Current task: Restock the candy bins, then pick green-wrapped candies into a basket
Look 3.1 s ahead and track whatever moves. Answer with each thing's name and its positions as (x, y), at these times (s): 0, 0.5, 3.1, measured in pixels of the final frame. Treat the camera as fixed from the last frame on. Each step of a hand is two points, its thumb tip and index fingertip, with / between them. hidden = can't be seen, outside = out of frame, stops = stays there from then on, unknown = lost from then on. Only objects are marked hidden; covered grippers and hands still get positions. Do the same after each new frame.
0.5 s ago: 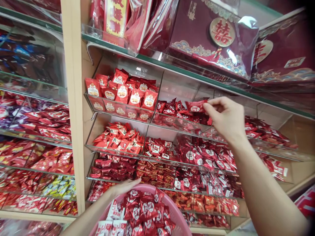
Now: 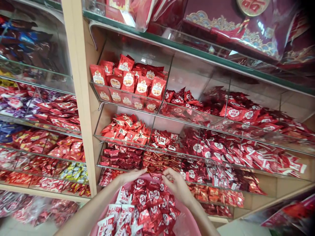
pink plastic basket of candies: hidden (140, 215) (146, 208)
right hand: (163, 175)/(163, 180) (160, 184)/(159, 188) (169, 169)/(166, 167)

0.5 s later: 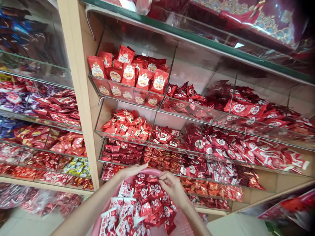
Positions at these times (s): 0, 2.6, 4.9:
pink plastic basket of candies: (142, 208) (147, 202) (143, 207)
left hand: (148, 165)/(149, 169) (149, 173)/(149, 176) (146, 164)/(149, 165)
right hand: (161, 179)/(160, 183) (170, 164)/(168, 163) (162, 167)/(163, 167)

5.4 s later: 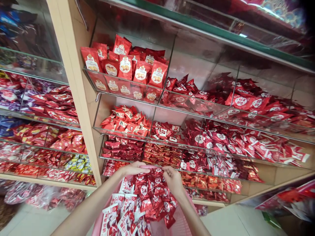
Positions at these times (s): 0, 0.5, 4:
right hand: (164, 172)/(162, 171) (163, 173)/(159, 175) (170, 158)/(166, 158)

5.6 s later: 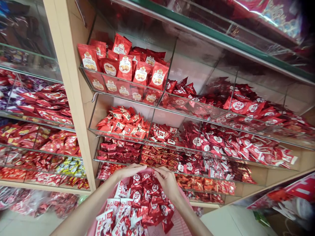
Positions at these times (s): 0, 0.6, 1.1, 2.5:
pink plastic basket of candies: (140, 206) (139, 206) (141, 198) (145, 212)
left hand: (146, 166)/(148, 171) (146, 166)/(148, 170) (146, 166)/(148, 169) (148, 169)/(144, 176)
right hand: (156, 171)/(150, 170) (164, 183)/(158, 181) (159, 184)/(154, 177) (188, 95)/(192, 88)

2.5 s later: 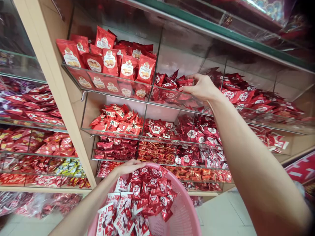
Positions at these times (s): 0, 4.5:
right hand: (179, 88)/(183, 82) (170, 181)/(174, 185)

